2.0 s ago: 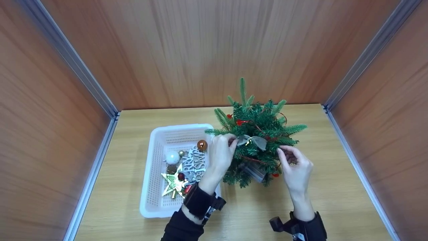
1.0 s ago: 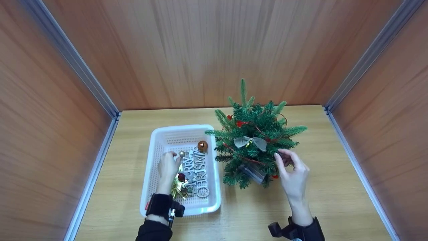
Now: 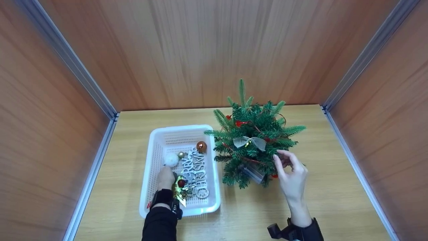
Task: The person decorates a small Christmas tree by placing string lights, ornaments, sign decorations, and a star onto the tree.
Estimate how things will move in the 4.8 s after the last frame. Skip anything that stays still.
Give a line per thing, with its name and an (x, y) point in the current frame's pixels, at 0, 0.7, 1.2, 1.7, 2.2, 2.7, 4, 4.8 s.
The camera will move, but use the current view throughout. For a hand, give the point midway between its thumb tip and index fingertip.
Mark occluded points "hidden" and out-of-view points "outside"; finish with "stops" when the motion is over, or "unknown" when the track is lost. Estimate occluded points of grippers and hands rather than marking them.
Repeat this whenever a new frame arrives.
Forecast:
bronze glitter ball ornament: hidden (178, 163) (211, 175) (227, 192) (229, 200) (230, 201) (229, 176) (219, 176)
left hand: (169, 176) (182, 164) (208, 179) (222, 195) (226, 200) (232, 196) (224, 163) (214, 169)
right hand: (273, 155) (276, 152) (235, 188) (232, 195) (236, 198) (231, 196) (235, 168) (243, 175)

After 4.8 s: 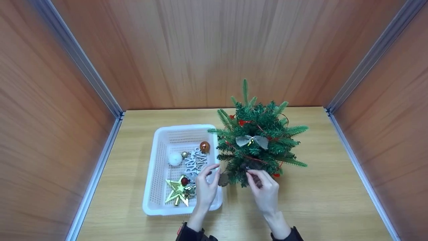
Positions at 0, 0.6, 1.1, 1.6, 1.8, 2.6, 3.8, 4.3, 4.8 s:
white ball ornament: (175, 159) hidden hidden hidden (173, 159) (195, 152) (243, 205) (256, 181) (263, 199)
left hand: (216, 167) (184, 150) (177, 151) (174, 159) (175, 163) (194, 151) (242, 214) (247, 205) (261, 189)
right hand: (245, 173) (271, 169) (271, 166) (272, 167) (271, 167) (270, 169) (243, 189) (262, 176) (264, 183)

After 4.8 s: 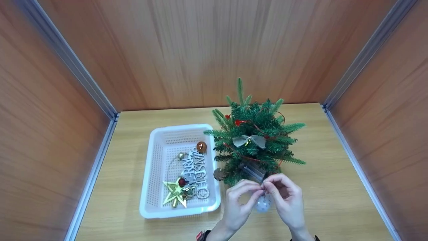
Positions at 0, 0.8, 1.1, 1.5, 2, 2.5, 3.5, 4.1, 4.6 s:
white ball ornament: (263, 202) (260, 200) (257, 198) (270, 197) (287, 193) (293, 167) (291, 172) (281, 176) (281, 176)
left hand: (260, 190) (258, 190) (260, 187) (265, 186) (280, 174) (278, 153) (271, 156) (257, 154) (239, 148)
right hand: (264, 184) (267, 185) (259, 187) (270, 188) (285, 172) (282, 147) (285, 153) (300, 159) (285, 181)

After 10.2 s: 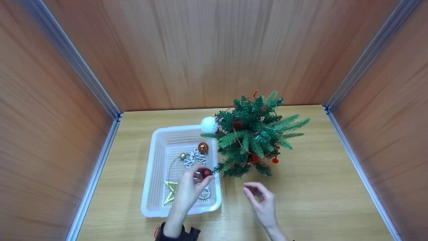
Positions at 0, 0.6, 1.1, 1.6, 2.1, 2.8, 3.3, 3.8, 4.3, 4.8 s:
dark red ball ornament: (207, 173) (220, 188) (215, 182) (218, 175) (217, 159) (222, 157) (221, 150) stops
left hand: (207, 174) (221, 188) (215, 183) (214, 166) (215, 147) (219, 144) (214, 157) (228, 173) (222, 168) (215, 166)
right hand: (242, 187) (235, 192) (217, 180) (212, 163) (221, 146) (225, 143) (252, 153) (302, 138) (292, 145) (293, 141)

